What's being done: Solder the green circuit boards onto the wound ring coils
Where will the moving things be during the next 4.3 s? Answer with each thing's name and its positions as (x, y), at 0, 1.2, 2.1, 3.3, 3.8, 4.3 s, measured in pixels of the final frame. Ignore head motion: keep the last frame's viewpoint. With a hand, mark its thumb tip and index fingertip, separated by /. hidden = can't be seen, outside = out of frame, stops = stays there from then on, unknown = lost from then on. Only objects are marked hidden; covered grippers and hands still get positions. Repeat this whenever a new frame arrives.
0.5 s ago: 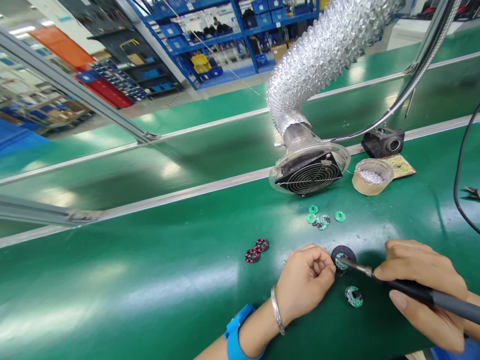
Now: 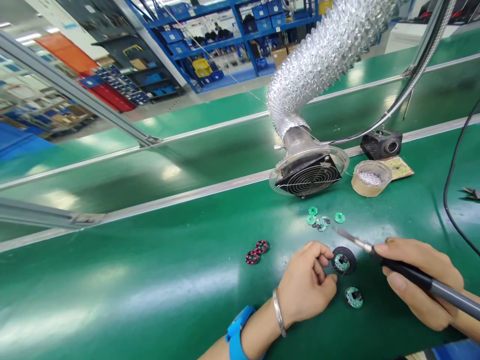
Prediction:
soldering iron: (413, 274) (365, 268) (367, 274) (404, 289) (404, 290) (394, 267)
left hand: (331, 279)/(334, 266) (321, 273)/(323, 279) (338, 269)/(334, 273) (333, 275)/(333, 275) stops
right hand: (390, 271)/(374, 254) (349, 266)/(337, 257) (354, 273)/(338, 272) (390, 295)/(368, 284) (391, 295)/(369, 285) (372, 266)/(355, 253)

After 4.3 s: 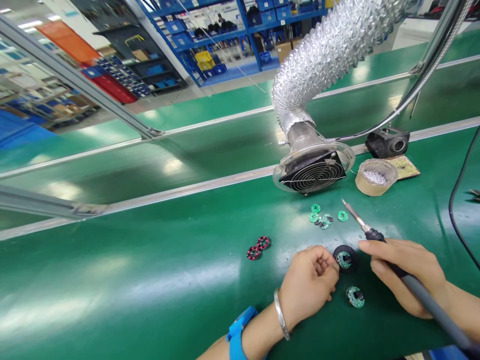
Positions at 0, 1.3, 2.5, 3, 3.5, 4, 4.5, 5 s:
soldering iron: (399, 268) (375, 264) (373, 254) (368, 253) (364, 252) (373, 254) (376, 254) (372, 270)
coil with green circuit board: (344, 260) (348, 263) (331, 325) (248, 152) (229, 155) stops
coil with green circuit board: (355, 297) (355, 297) (328, 313) (271, 231) (220, 160) stops
red wound ring coil: (264, 243) (264, 243) (264, 243) (264, 243) (264, 243) (318, 258) (343, 257) (345, 259)
left hand: (336, 273)/(336, 274) (345, 270)/(348, 268) (339, 309)/(320, 271) (259, 157)/(255, 154) (262, 253)/(261, 227) (323, 268)/(323, 252) (350, 267)/(337, 259) (341, 265)/(334, 268)
right hand: (376, 265)/(359, 252) (358, 263)/(343, 254) (360, 250)/(348, 243) unknown

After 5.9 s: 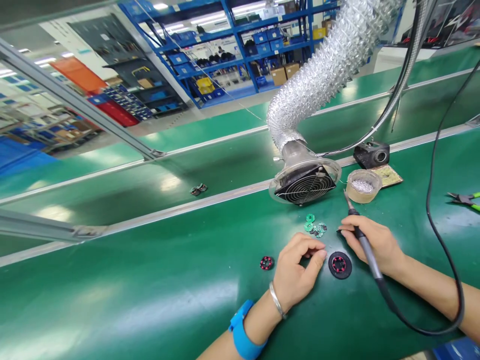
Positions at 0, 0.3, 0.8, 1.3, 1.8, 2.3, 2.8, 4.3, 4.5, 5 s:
soldering iron: (363, 240) (374, 250) (375, 254) (358, 261) (358, 264) (359, 262) (363, 270) (400, 289) stops
green ring circuit board: (340, 230) (338, 250) (347, 250) (337, 267) (338, 267) (339, 265) hidden (339, 264) stops
left hand: (323, 252)/(326, 251) (333, 254)/(335, 257) (343, 271)/(342, 261) (332, 286)/(346, 291) (328, 286)/(341, 290) (330, 270)/(333, 271) (327, 272)/(332, 275) stops
right hand: (346, 233)/(342, 226) (345, 252)/(347, 237) (355, 256)/(346, 245) (345, 273)/(332, 262) (346, 268)/(332, 265) (344, 268)/(332, 262) (349, 269)/(335, 273) (387, 294)/(368, 285) (383, 293)/(366, 288) (380, 290)/(364, 284)

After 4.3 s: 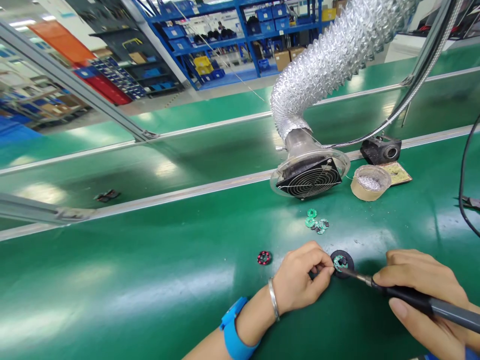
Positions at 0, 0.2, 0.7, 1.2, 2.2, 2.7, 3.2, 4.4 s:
soldering iron: (413, 298) (412, 300) (408, 298) (394, 276) (368, 283) (370, 284) (409, 293) (412, 284)
right hand: (395, 301)/(376, 291) (391, 300)/(374, 294) (388, 297)/(372, 290) (370, 267)/(355, 255) (353, 271)/(333, 270) (358, 275)/(338, 271) (390, 297)/(373, 288) (391, 283)/(373, 268)

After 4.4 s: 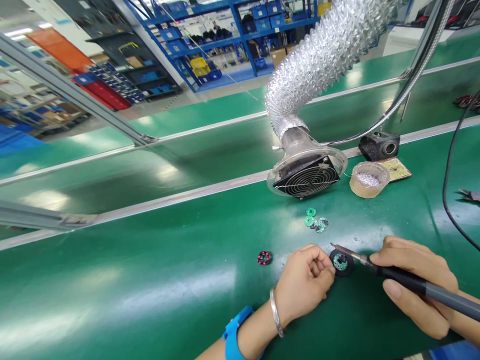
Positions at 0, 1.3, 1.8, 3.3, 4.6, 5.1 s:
soldering iron: (411, 282) (371, 275) (383, 275) (391, 271) (368, 267) (368, 263)
left hand: (331, 271)/(330, 274) (336, 267)/(333, 271) (329, 270)/(333, 272) (326, 270)/(332, 272) (330, 264)/(339, 263) (335, 278)/(343, 267)
right hand: (390, 280)/(372, 266) (356, 264)/(337, 266) (365, 271)/(345, 256) (366, 263)/(351, 253) (349, 268)/(337, 258) (349, 266)/(338, 255)

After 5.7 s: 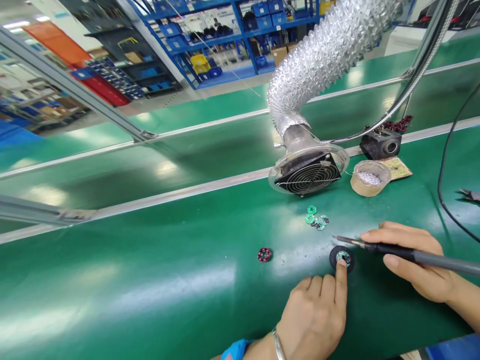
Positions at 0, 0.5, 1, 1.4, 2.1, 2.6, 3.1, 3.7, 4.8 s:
soldering iron: (409, 254) (407, 249) (404, 248) (405, 250) (406, 249) (406, 249) (406, 250) (405, 249) (373, 262)
left hand: (330, 295)/(342, 262) (330, 293)/(343, 262) (332, 294)/(343, 262) (331, 293)/(343, 262) (330, 293)/(342, 261) (331, 295)/(343, 262) (331, 295)/(343, 262) (330, 293)/(342, 261) (329, 274)/(338, 260)
right hand: (385, 256)/(364, 242) (381, 253)/(373, 257) (381, 253)/(373, 257) (380, 256)/(369, 255) (381, 256)/(373, 258) (386, 256)/(371, 253) (379, 257)/(370, 258) (381, 258)/(370, 258) (351, 256)/(339, 255)

